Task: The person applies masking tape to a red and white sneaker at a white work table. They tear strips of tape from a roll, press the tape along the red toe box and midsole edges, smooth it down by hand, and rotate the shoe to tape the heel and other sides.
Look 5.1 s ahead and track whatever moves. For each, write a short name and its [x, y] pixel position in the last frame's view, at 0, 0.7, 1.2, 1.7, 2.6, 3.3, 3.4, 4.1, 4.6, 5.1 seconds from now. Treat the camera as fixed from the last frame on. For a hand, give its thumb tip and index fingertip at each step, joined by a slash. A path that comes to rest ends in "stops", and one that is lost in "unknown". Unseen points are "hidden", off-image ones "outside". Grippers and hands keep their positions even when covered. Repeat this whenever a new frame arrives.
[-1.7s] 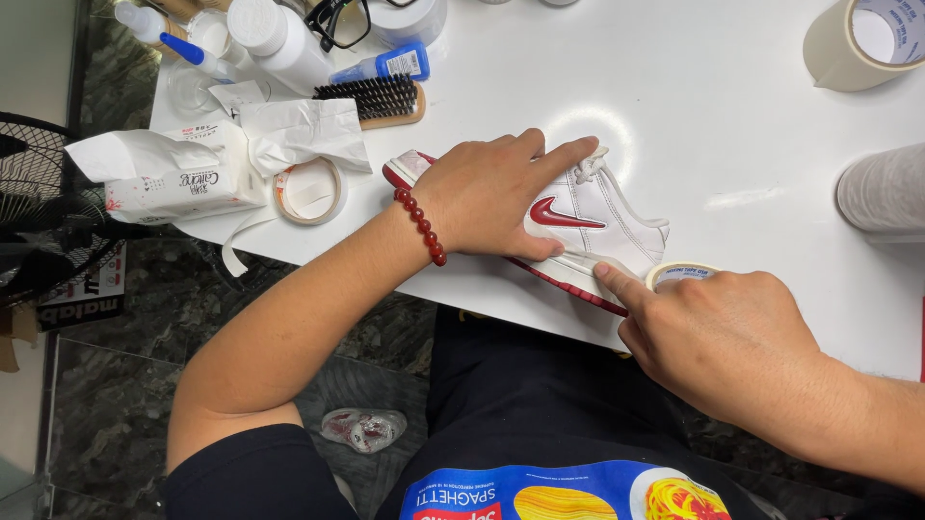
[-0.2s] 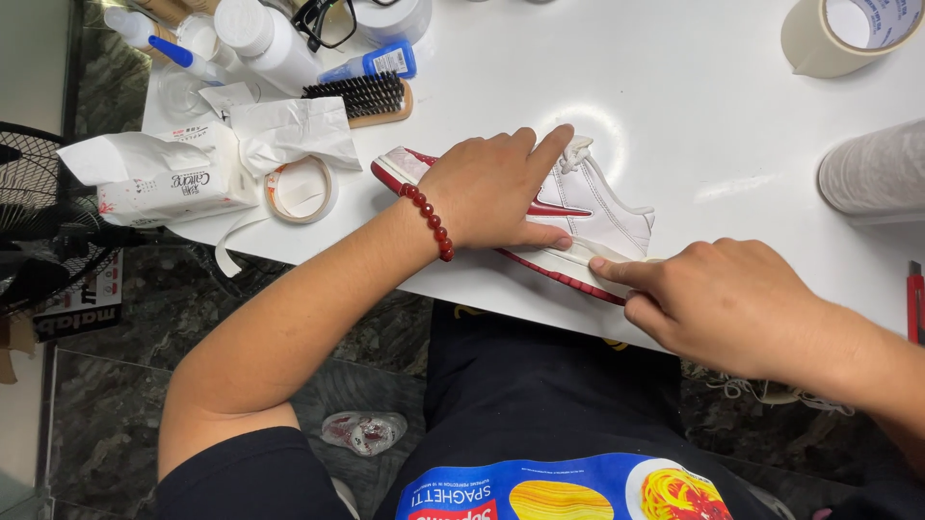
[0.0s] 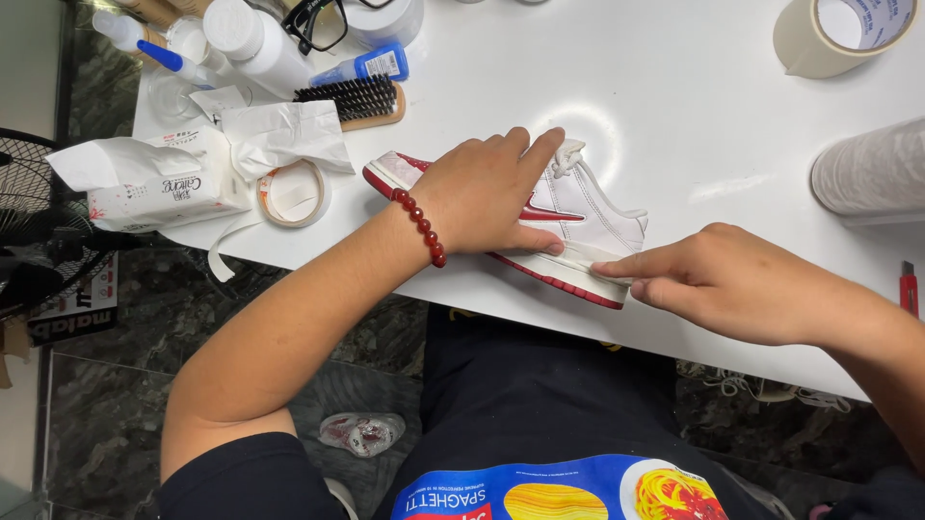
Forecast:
narrow cream masking tape roll: hidden [673, 285] [664, 298] [666, 298] [668, 298] [682, 300] [682, 301] [682, 305] [672, 307] [669, 305]
left hand: [554, 254]/[547, 131] [554, 263]/[573, 188] [550, 268]/[572, 186] [552, 274]/[571, 191] [554, 271]/[567, 195] [551, 270]/[570, 194] [550, 272]/[569, 193] [548, 272]/[570, 195] [479, 257]/[538, 150] [451, 226]/[443, 135]
right hand: [639, 290]/[600, 273] [633, 324]/[588, 280] [635, 321]/[589, 292] [631, 311]/[595, 296] [639, 323]/[605, 279] [647, 334]/[613, 286] [648, 336]/[613, 289] [642, 333]/[606, 289] [636, 336]/[604, 291] [647, 336]/[612, 294]

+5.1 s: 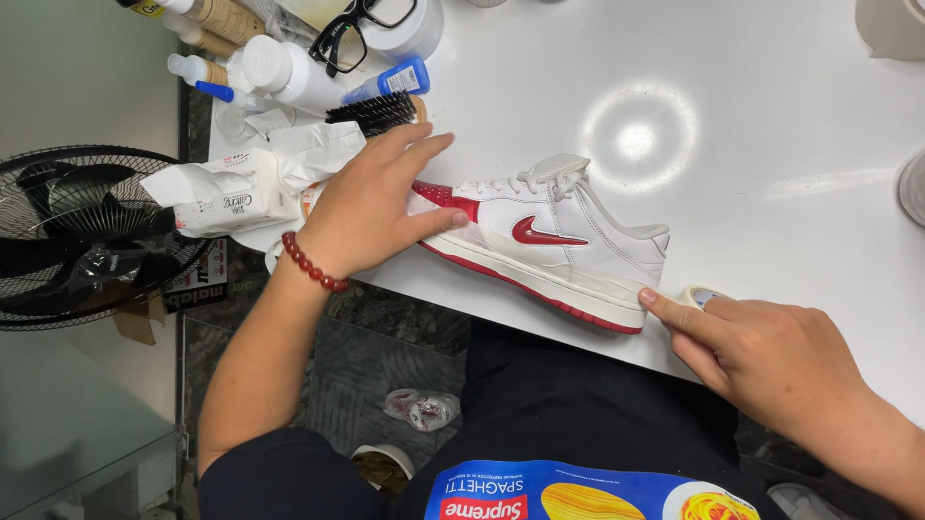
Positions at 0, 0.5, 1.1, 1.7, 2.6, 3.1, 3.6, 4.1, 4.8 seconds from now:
red and white sneaker: [539, 240] [542, 245] [532, 239] [528, 240] [564, 279] [558, 298] [541, 284] [522, 290] [508, 305]
narrow cream masking tape roll: [705, 308] [706, 310] [709, 306] [704, 315] [768, 342] [751, 363] [732, 354] [688, 346] [654, 374]
left hand: [464, 233]/[452, 147] [429, 195]/[421, 172] [612, 287]/[620, 185] [625, 298]/[622, 207] [575, 375]/[552, 292] [549, 404]/[523, 320] [552, 406]/[530, 327] [518, 417]/[495, 332] [487, 451]/[462, 360]
right hand: [681, 341]/[643, 295] [675, 343]/[641, 293] [676, 341]/[635, 292] [668, 346]/[629, 303] [720, 401]/[648, 368] [722, 435]/[649, 395] [682, 404]/[612, 377] [686, 417]/[590, 383] [646, 451]/[558, 413]

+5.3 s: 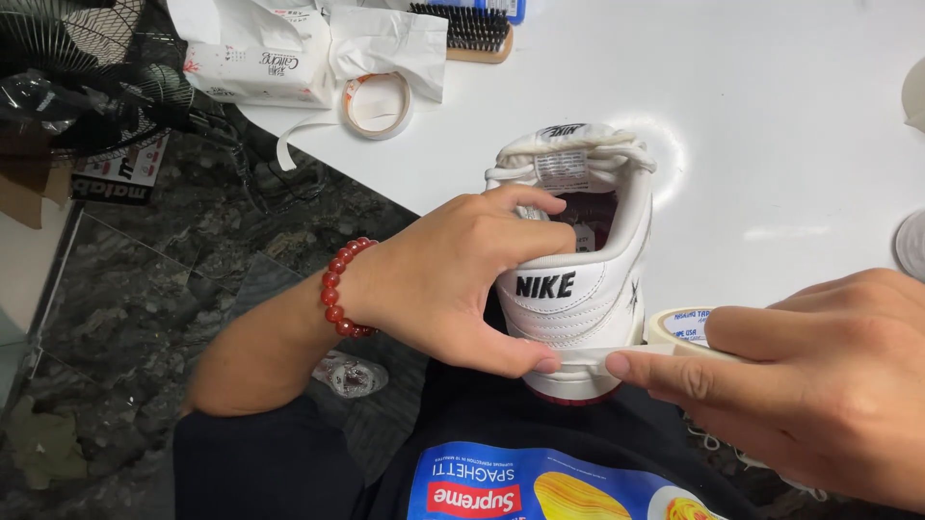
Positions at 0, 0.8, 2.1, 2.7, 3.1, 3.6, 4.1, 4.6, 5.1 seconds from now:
red and white sneaker: [572, 253] [558, 254] [497, 263] [502, 275] [496, 274] [492, 269] [489, 274] [505, 273] [494, 277]
narrow cream masking tape roll: [708, 342] [683, 324] [694, 292] [807, 379] [717, 338] [666, 305] [736, 335] [751, 334] [703, 304]
left hand: [549, 368]/[551, 283] [530, 381]/[518, 291] [465, 370]/[464, 287] [489, 387]/[493, 292] [473, 388]/[480, 297] [464, 377]/[461, 296] [483, 371]/[518, 286] [485, 375]/[526, 328] [474, 381]/[515, 286]
right hand: [673, 402]/[604, 349] [666, 403]/[570, 350] [680, 369]/[576, 335] [734, 444]/[677, 381] [717, 380]/[622, 347] [652, 371]/[562, 319] [713, 370]/[625, 352] [727, 377]/[651, 326] [672, 367]/[587, 324]

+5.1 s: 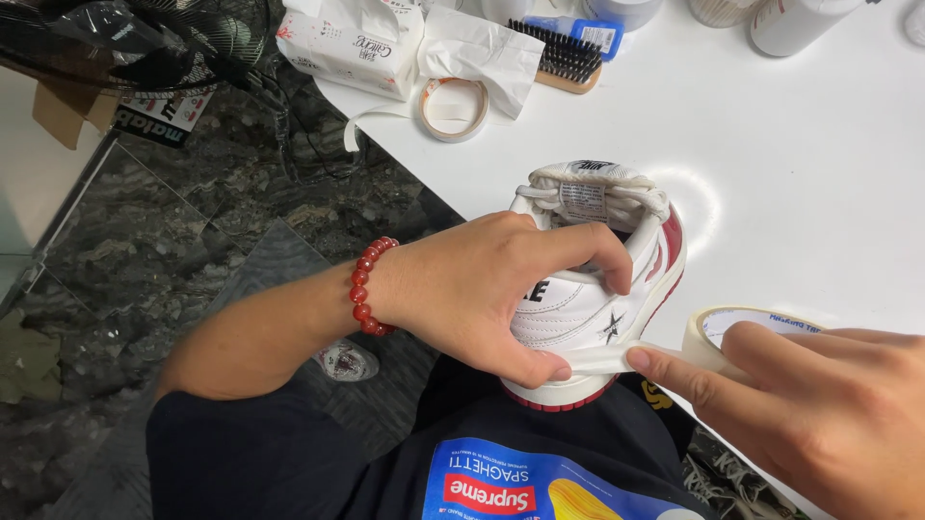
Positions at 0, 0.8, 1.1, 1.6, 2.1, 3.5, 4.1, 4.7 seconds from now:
red and white sneaker: [593, 277] [648, 254] [723, 252] [718, 249] [720, 255] [626, 222] [626, 242] [586, 233]
narrow cream masking tape roll: [763, 351] [843, 281] [811, 250] [765, 297] [794, 303] [862, 371] outside [801, 289]
left hand: [550, 373]/[613, 290] [685, 324]/[707, 265] [779, 324]/[770, 277] [796, 310]/[767, 260] [804, 329]/[767, 274] [635, 297]/[624, 253] [629, 346]/[641, 276] [558, 323]/[570, 263]
right hand: [715, 406]/[644, 347] [768, 313]/[755, 298] [787, 277]/[805, 289] [746, 304]/[771, 309] [775, 317]/[806, 320] [808, 394]/[713, 325] [803, 430]/[766, 359] [774, 319]/[662, 276]

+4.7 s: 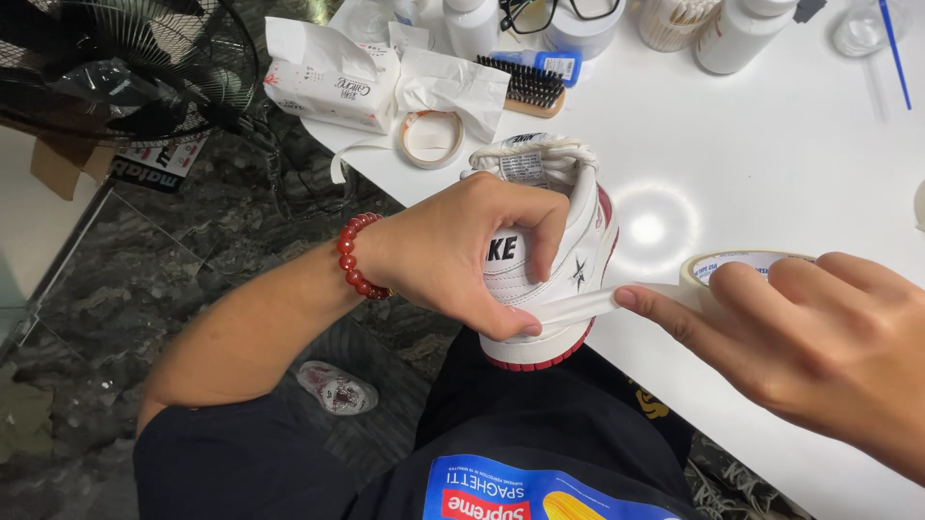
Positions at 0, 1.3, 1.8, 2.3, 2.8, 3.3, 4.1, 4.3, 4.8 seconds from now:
red and white sneaker: [545, 246] [509, 253] [499, 257] [492, 250] [583, 290] [697, 314] [708, 320] [711, 322] [698, 319]
narrow cream masking tape roll: [752, 287] [694, 265] [663, 243] [624, 250] [709, 285] [809, 360] [834, 359] [837, 358] [805, 350]
left hand: [524, 331]/[532, 274] [472, 345]/[526, 256] [456, 350]/[527, 233] [442, 347]/[522, 228] [485, 367]/[596, 277] [579, 360]/[706, 293] [599, 362]/[723, 315] [598, 362]/[724, 305] [601, 354]/[704, 297]
right hand: [733, 318]/[623, 282] [642, 285]/[561, 278] [603, 273]/[525, 270] [585, 278]/[505, 280] [680, 331]/[603, 317] [747, 382]/[688, 342] [788, 394]/[691, 348] [784, 395]/[693, 349] [800, 408]/[708, 355]

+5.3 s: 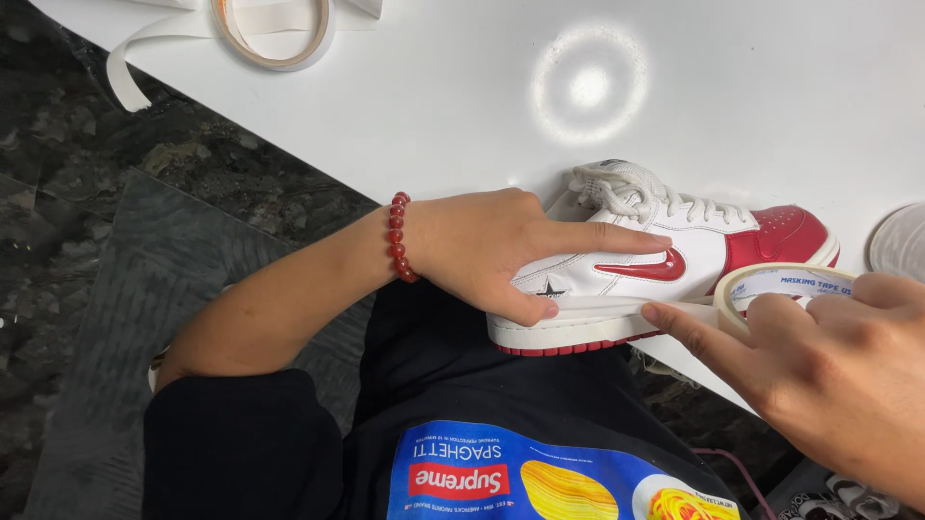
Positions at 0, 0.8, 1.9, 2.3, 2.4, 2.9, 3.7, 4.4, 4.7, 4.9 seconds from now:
red and white sneaker: [650, 264] [649, 266] [653, 263] [652, 265] [653, 263] [659, 263] [673, 264] [673, 265] [665, 271] [665, 271]
narrow cream masking tape roll: [795, 303] [787, 313] [785, 311] [768, 315] [775, 317] [854, 296] [865, 308] [858, 315] [846, 309] [839, 304]
left hand: [537, 314]/[657, 237] [547, 325]/[655, 227] [566, 308]/[644, 236] [570, 304]/[660, 209] [572, 302]/[660, 207] [568, 302]/[649, 200] [545, 310]/[660, 222] [595, 311]/[662, 220] [590, 315]/[653, 223] [603, 310]/[653, 220]
right hand: [757, 360]/[660, 305] [738, 346]/[657, 292] [741, 351]/[659, 291] [731, 354]/[677, 296] [749, 352]/[682, 294] [828, 334]/[723, 284] [778, 342]/[734, 285] [766, 353]/[727, 298] [764, 354]/[717, 297] [758, 343]/[713, 296]

